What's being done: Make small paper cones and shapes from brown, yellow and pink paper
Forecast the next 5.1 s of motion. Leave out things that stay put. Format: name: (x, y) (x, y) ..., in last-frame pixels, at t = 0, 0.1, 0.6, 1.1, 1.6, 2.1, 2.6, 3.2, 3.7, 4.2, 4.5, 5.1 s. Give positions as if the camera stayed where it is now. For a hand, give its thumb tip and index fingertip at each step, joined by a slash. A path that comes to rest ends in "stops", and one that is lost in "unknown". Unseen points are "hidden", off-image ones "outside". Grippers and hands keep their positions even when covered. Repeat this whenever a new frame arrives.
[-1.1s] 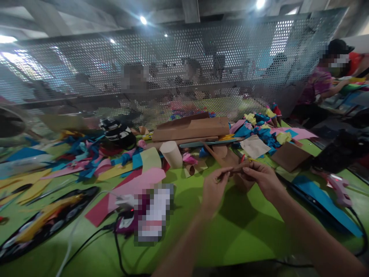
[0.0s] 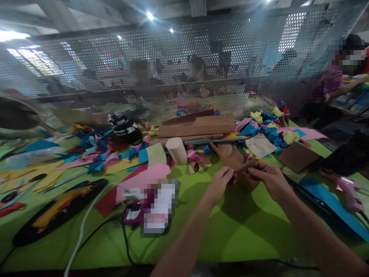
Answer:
small brown paper piece: (241, 169) (241, 169) (243, 168) (243, 168) (243, 168) (245, 166) stops
left hand: (235, 170)/(235, 179) (235, 171)/(235, 179) (236, 173)/(238, 173) (236, 174)/(239, 174) (236, 169)/(238, 178) (238, 174)/(238, 180) (236, 173)/(237, 179) (235, 173)/(238, 177) (235, 173)/(238, 173) (237, 175)/(239, 177) (236, 174)/(241, 172) (238, 174)/(242, 170)

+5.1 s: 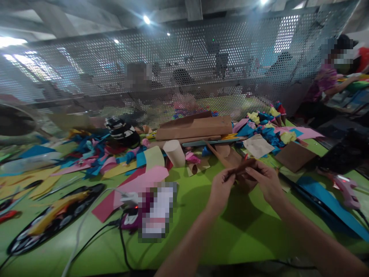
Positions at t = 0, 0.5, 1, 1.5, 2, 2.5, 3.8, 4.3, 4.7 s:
small brown paper piece: (243, 167) (245, 169) (245, 171) (246, 169) (242, 166) (241, 167) (239, 176) (243, 174) (243, 175)
left hand: (236, 175)/(240, 171) (235, 176)/(242, 167) (232, 179)/(240, 164) (232, 179)/(240, 164) (233, 174)/(237, 166) (233, 171)/(233, 181) (244, 182)/(246, 184) (239, 174)/(242, 185) (239, 176)/(242, 179)

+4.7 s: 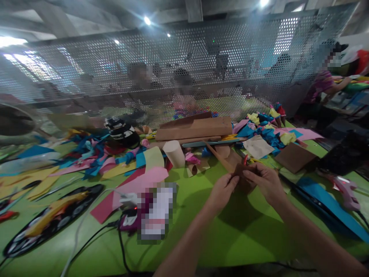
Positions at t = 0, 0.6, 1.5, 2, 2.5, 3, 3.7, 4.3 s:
small brown paper piece: (243, 176) (243, 174) (244, 165) (247, 168) (249, 167) stops
left hand: (239, 177)/(242, 180) (238, 175)/(237, 184) (232, 172)/(233, 180) (235, 173)/(236, 183) (238, 174)/(239, 182) (237, 177)/(239, 181) (238, 179)/(237, 181) (237, 178)/(238, 177)
right hand: (244, 172)/(246, 173) (246, 169)/(247, 171) (250, 165)/(249, 164) (242, 172)/(242, 168) (243, 173)/(244, 172) (239, 175)/(238, 170) (242, 172)/(242, 171) (242, 172)/(242, 169)

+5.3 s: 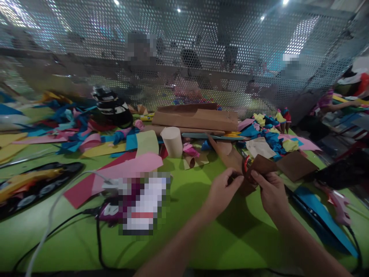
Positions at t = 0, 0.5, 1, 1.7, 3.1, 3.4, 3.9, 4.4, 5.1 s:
small brown paper piece: (261, 167) (256, 168) (253, 172) (248, 174) (237, 165) (239, 166) (239, 167) stops
red-handled scissors: (246, 163) (246, 163) (246, 163) (246, 163) (251, 164) (261, 170) (291, 191) (279, 197) (274, 198)
left hand: (242, 177)/(243, 179) (244, 181)/(244, 184) (242, 179)/(242, 182) (241, 177)/(240, 182) (232, 168)/(230, 173) (233, 170)/(231, 174) stops
right hand: (252, 171)/(250, 170) (248, 174)/(247, 172) (249, 174)/(248, 169) (260, 167)/(258, 169) (256, 175)/(252, 164) (267, 174)/(263, 164) (284, 196)/(275, 174) (274, 209)/(262, 189) (270, 212)/(258, 192)

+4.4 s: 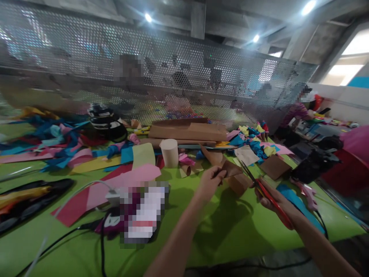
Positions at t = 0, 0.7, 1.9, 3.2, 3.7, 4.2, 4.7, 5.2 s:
small brown paper piece: (232, 168) (232, 170) (232, 172) (234, 176) (234, 177) (235, 178) (235, 177) (231, 169)
red-handled scissors: (262, 190) (259, 191) (260, 192) (260, 193) (261, 193) (261, 192) (261, 183) (244, 170)
left hand: (227, 172)/(224, 177) (227, 172)/(225, 177) (227, 173)/(227, 177) (230, 176)/(229, 182) (231, 177)/(229, 183) (231, 178)/(230, 182) (231, 176)/(231, 179) (228, 175)/(230, 175)
right hand: (259, 198)/(250, 186) (256, 200)/(246, 188) (257, 204)/(249, 194) (256, 205)/(250, 194) (257, 206)/(253, 197) (256, 205)/(253, 198) (255, 187)/(254, 181) (243, 164)/(239, 162)

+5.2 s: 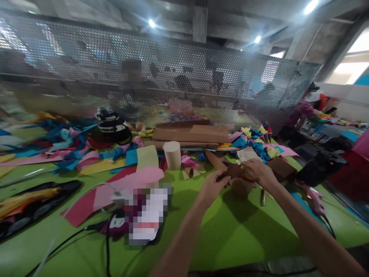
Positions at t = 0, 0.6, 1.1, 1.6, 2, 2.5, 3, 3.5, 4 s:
small brown paper piece: (234, 172) (231, 172) (234, 175) (235, 178) (236, 179) (234, 181) (233, 179) (227, 177) (225, 175)
red-handled scissors: (247, 172) (236, 163) (236, 163) (236, 163) (236, 163) (236, 163) (236, 163) (236, 163) (240, 167)
left hand: (231, 177)/(233, 177) (232, 177)/(232, 176) (229, 173)/(233, 179) (242, 184)/(239, 177) (237, 179)/(237, 175) (244, 193)/(240, 180) (234, 176)/(234, 178) (231, 176)/(229, 174) (230, 172)/(225, 170)
right hand: (246, 167)/(242, 164) (241, 172)/(240, 169) (243, 175)/(243, 176) (244, 177)/(244, 176) (245, 179)/(244, 178) (246, 179)/(244, 178) (244, 180)/(242, 181) (239, 176)/(237, 177) (251, 173)/(245, 163)

